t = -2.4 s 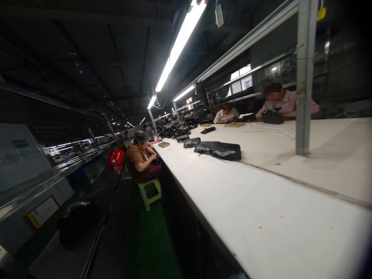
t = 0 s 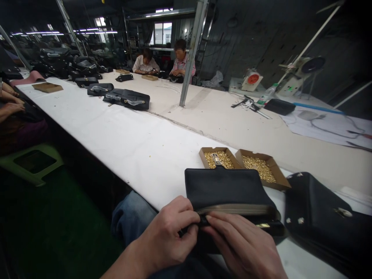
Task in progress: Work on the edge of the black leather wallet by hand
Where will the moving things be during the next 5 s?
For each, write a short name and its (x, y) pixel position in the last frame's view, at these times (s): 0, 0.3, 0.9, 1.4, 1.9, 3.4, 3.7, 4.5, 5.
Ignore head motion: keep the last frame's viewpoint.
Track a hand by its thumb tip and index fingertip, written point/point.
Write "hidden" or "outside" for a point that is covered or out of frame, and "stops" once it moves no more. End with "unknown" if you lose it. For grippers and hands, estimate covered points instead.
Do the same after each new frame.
black leather wallet with open flap: (231, 209) (232, 209) (232, 209) (229, 207) (233, 210) (239, 212) (238, 211) stops
left hand: (195, 225)/(202, 230) (194, 226)/(197, 235) (193, 228)/(202, 231) (192, 226)/(205, 221) (193, 224)/(199, 228) (191, 221)/(198, 228) (191, 219)/(198, 227) (191, 222)/(198, 234) (192, 226)/(204, 223)
right hand: (216, 225)/(208, 222) (216, 226)/(206, 223) (213, 227)/(204, 226) (209, 227)/(202, 228) (212, 226)/(207, 225) (217, 231)/(209, 231) (216, 231)/(209, 232) (217, 227)/(205, 226) (218, 229)/(204, 228)

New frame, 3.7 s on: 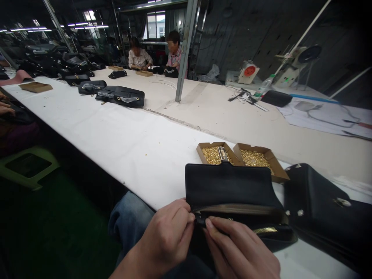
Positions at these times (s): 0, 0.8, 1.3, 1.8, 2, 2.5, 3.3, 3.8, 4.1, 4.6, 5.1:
black leather wallet with open flap: (236, 208) (234, 209) (234, 209) (236, 210) (237, 210) (235, 209) (234, 208) (234, 209) (231, 211) (227, 212) (223, 210)
left hand: (188, 219)/(195, 228) (188, 222)/(195, 234) (189, 227)/(201, 222) (189, 229)/(200, 224) (190, 229)/(200, 225) (190, 231)/(202, 226) (193, 222)/(203, 223) (194, 212)/(202, 207) (187, 210)/(196, 207) (194, 222)/(196, 216) (195, 224)/(191, 222)
right hand: (214, 230)/(207, 232) (215, 226)/(202, 226) (216, 229)/(202, 228) (213, 228)/(204, 232) (213, 228)/(208, 237) (212, 230)/(212, 245) (208, 219)/(201, 218) (206, 218)/(198, 216) (203, 219)/(195, 221) (204, 219)/(197, 218) (203, 221)/(193, 218)

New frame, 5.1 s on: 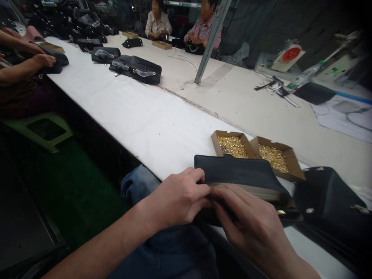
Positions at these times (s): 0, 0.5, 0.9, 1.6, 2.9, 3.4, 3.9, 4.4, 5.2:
left hand: (209, 201)/(205, 199) (204, 195)/(203, 201) (207, 199)/(205, 210) (202, 195)/(215, 195) (206, 201)/(213, 198) (204, 198)/(214, 198) (207, 198)/(212, 202) (204, 198)/(215, 199) (208, 199)/(213, 203)
right hand: (219, 199)/(210, 196) (224, 205)/(208, 199) (224, 209)/(220, 204) (226, 209)/(215, 203) (227, 211)/(215, 208) (224, 204)/(217, 210) (223, 206)/(219, 210) (226, 198)/(220, 203) (219, 200)/(219, 203)

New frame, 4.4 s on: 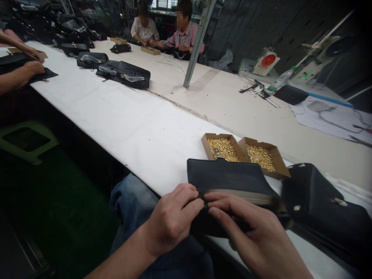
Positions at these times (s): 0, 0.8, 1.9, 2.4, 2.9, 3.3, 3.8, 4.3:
left hand: (195, 206)/(205, 208) (199, 208)/(203, 212) (200, 212)/(205, 212) (198, 209)/(203, 216) (194, 209)/(205, 214) (191, 211)/(204, 213) (192, 210)/(200, 216) (196, 210)/(202, 213)
right hand: (215, 206)/(210, 211) (210, 207)/(210, 210) (216, 210)/(212, 216) (216, 209)/(212, 219) (208, 202)/(208, 212) (207, 203)/(205, 209) (205, 203)/(203, 206) (206, 203)/(204, 213)

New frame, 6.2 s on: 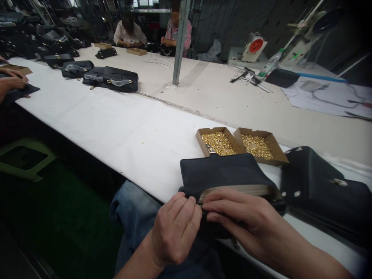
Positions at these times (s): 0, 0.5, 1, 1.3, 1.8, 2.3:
left hand: (194, 218)/(202, 208) (195, 219)/(202, 210) (195, 221)/(204, 210) (198, 222)/(205, 213) (200, 218)/(205, 217) (202, 220)/(205, 216)
right hand: (212, 210)/(203, 213) (209, 203)/(207, 212) (209, 203)/(211, 210) (208, 205)/(210, 210) (210, 206)/(211, 214) (211, 212)/(212, 216)

